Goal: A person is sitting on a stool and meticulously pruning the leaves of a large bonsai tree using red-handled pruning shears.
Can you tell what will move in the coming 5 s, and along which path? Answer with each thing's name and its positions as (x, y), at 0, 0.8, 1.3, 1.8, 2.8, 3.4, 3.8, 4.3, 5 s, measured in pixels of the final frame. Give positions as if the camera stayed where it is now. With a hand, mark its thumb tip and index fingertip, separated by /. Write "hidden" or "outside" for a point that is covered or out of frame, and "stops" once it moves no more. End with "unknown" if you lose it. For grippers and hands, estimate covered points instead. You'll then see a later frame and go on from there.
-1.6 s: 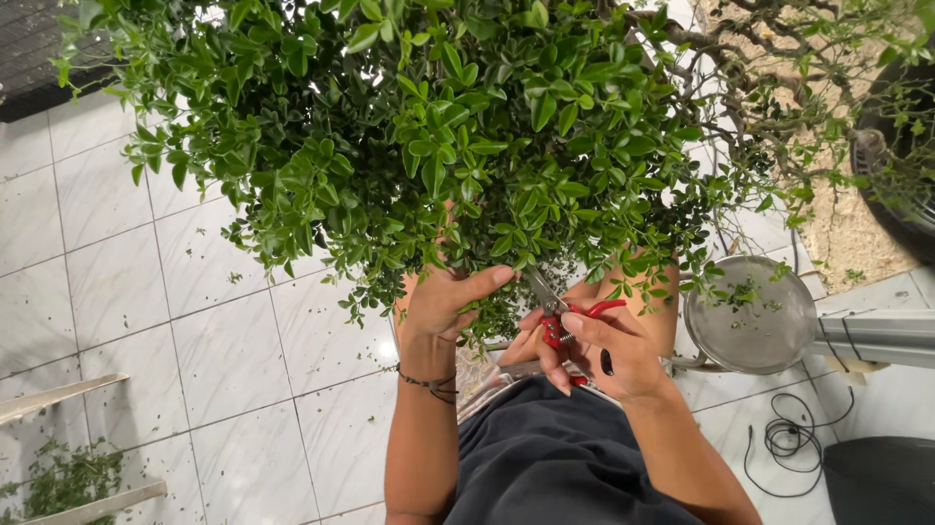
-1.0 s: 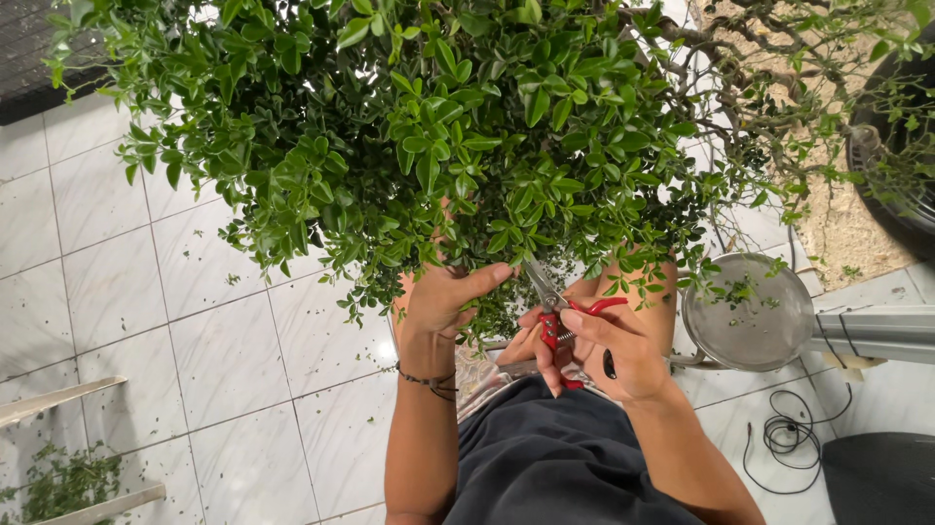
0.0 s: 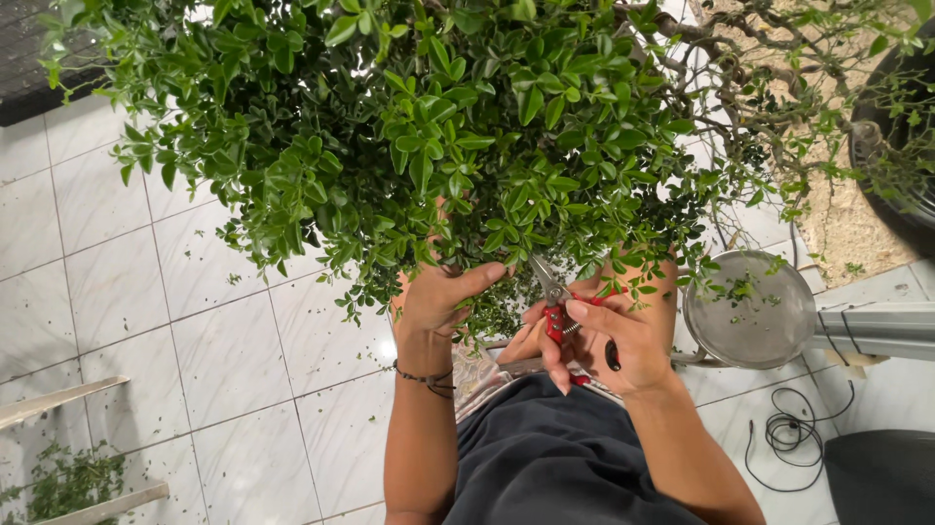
red-handled pruning shears: (564, 306) (572, 301) (560, 311) (559, 328) (562, 338) (559, 327) (555, 323) (582, 320) (561, 315)
left hand: (504, 281)/(459, 200) (504, 285)/(462, 219) (510, 285)/(479, 222) (501, 303)/(463, 228) (475, 297)/(484, 273) (477, 279)/(489, 282) (478, 278)/(486, 296) (460, 271)/(475, 270) (457, 271)/(470, 264)
right hand: (572, 315)/(545, 332) (582, 297)/(537, 322) (569, 320)/(543, 345) (568, 339)/(555, 373) (569, 351)/(554, 377) (570, 338)/(549, 366) (567, 335)/(542, 360) (592, 331)/(565, 349) (567, 330)/(548, 351)

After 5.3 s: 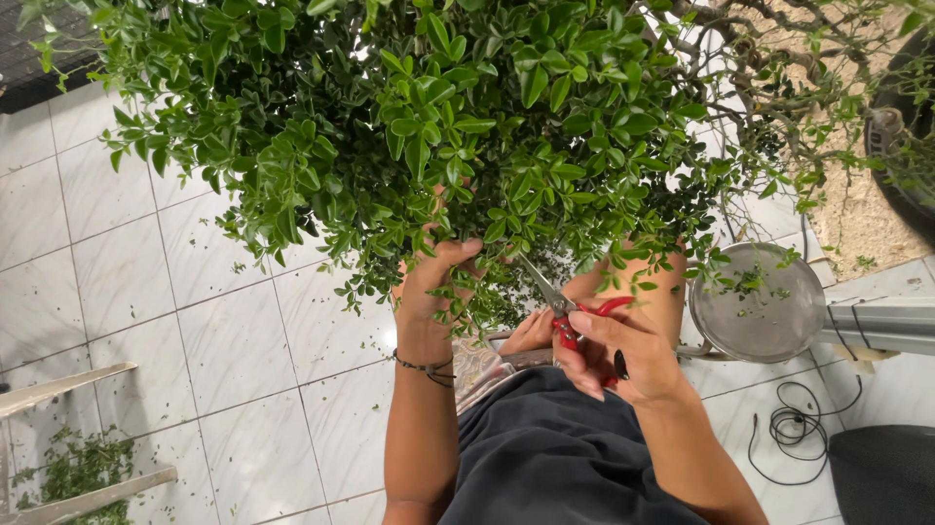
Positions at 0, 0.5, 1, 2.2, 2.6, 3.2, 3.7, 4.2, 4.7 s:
red-handled pruning shears: (570, 316) (560, 305) (574, 310) (574, 306) (575, 298) stops
right hand: (580, 325)/(569, 350) (565, 320)/(541, 335) (584, 322)/(550, 332) (588, 320)/(545, 328) (585, 306)/(552, 320) (586, 316)/(544, 326) (586, 313)/(562, 327) (578, 307)/(565, 334) (583, 309)/(567, 348)

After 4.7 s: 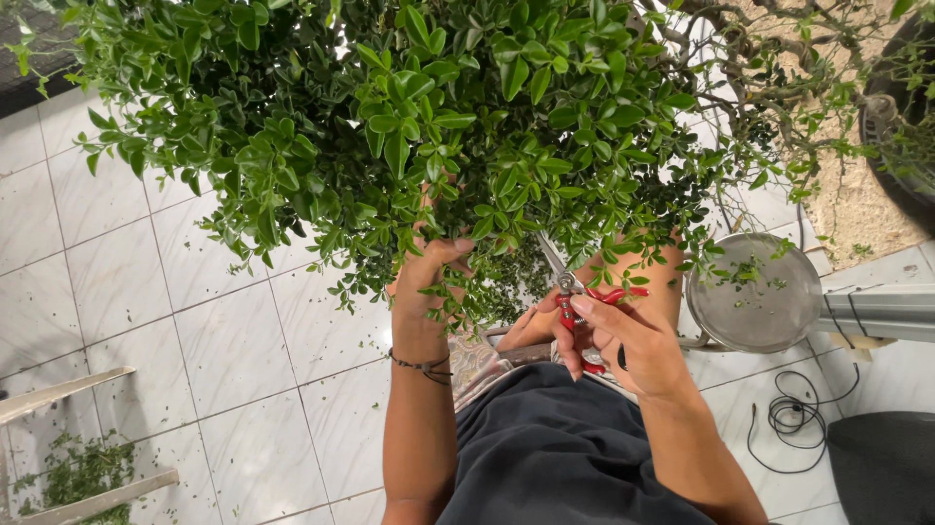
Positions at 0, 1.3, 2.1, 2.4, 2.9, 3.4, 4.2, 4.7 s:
left hand: (451, 251)/(463, 246) (449, 244)/(466, 242) (451, 248)/(467, 242) (453, 252)/(468, 244) (451, 251)/(470, 249) (464, 247)/(468, 229) (455, 251)/(430, 222) (451, 253)/(460, 230)
right hand: (577, 305)/(562, 344) (569, 306)/(558, 336) (581, 300)/(554, 316) (583, 308)/(551, 319) (584, 293)/(562, 325) (571, 307)/(558, 333) (571, 308)/(563, 337) (571, 309)/(539, 325)

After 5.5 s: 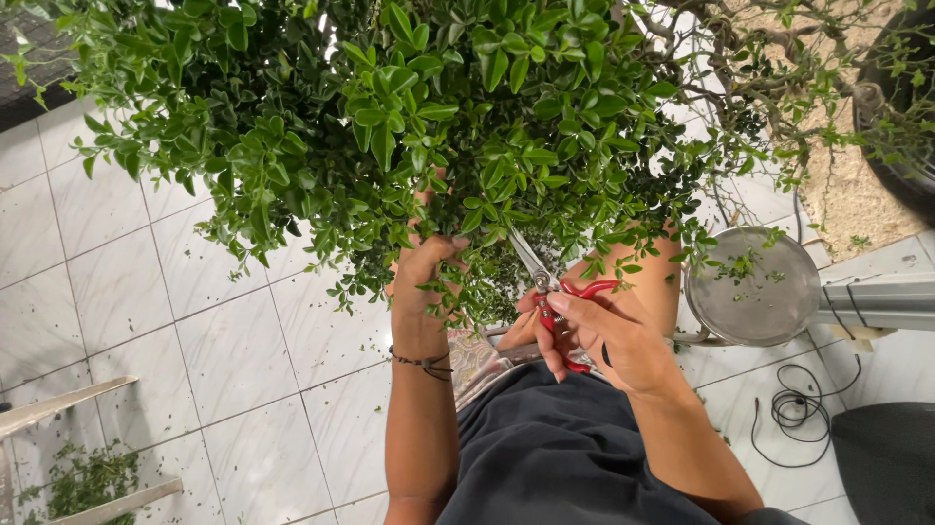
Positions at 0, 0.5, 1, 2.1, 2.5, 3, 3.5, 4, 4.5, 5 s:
red-handled pruning shears: (552, 292) (550, 289) (557, 296) (675, 304) (678, 292) (655, 307) (619, 263) (590, 247) (615, 244) (605, 258)
left hand: (450, 257)/(421, 225) (451, 244)/(465, 240) (468, 266)/(463, 235) (519, 277)/(522, 237) (518, 266)/(514, 235) (503, 270)/(505, 273) (500, 270)/(503, 243) stops
right hand: (553, 301)/(545, 342) (548, 305)/(523, 321) (537, 308)/(538, 356) (656, 322)/(639, 303) (659, 312)/(644, 315) (635, 322)/(632, 287) (656, 300)/(628, 238) (618, 261)/(599, 237) (645, 259)/(630, 230) (632, 277)/(603, 235)

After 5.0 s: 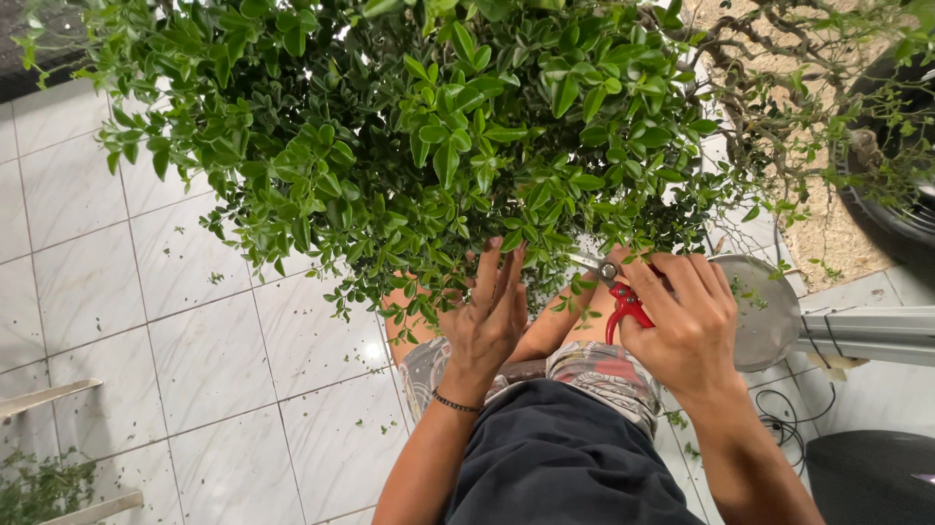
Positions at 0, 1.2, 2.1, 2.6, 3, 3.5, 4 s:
red-handled pruning shears: (619, 283) (608, 280) (603, 268) (623, 267) (623, 262) (622, 258) (611, 258)
right hand: (645, 302)/(620, 260) (616, 290)/(604, 263) (631, 289)/(607, 256) (654, 271)/(641, 271) (659, 264)/(640, 252) (650, 243)/(657, 285) (640, 248)/(645, 283)

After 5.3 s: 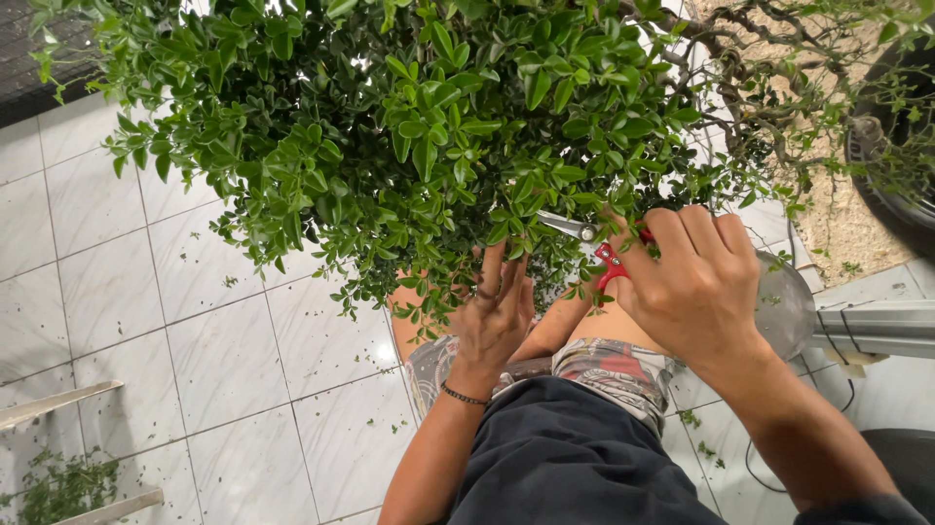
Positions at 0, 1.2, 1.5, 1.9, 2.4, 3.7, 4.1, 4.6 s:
red-handled pruning shears: (605, 245) (593, 254) (588, 250) (593, 248) (595, 249) (571, 246) (576, 259) (573, 260)
left hand: (528, 286)/(525, 259) (526, 287)/(522, 262) (533, 283)/(533, 252) (534, 283)/(539, 248) (532, 282)/(535, 248) (517, 286)/(534, 248) (516, 280)/(534, 239) (509, 278)/(530, 237)
right hand: (636, 235)/(642, 266) (641, 253)/(622, 269) (605, 238)/(618, 267) (628, 241)/(625, 266) (603, 230)/(634, 281) (585, 281)/(587, 244) (590, 293)/(593, 250) (591, 297)/(587, 253)

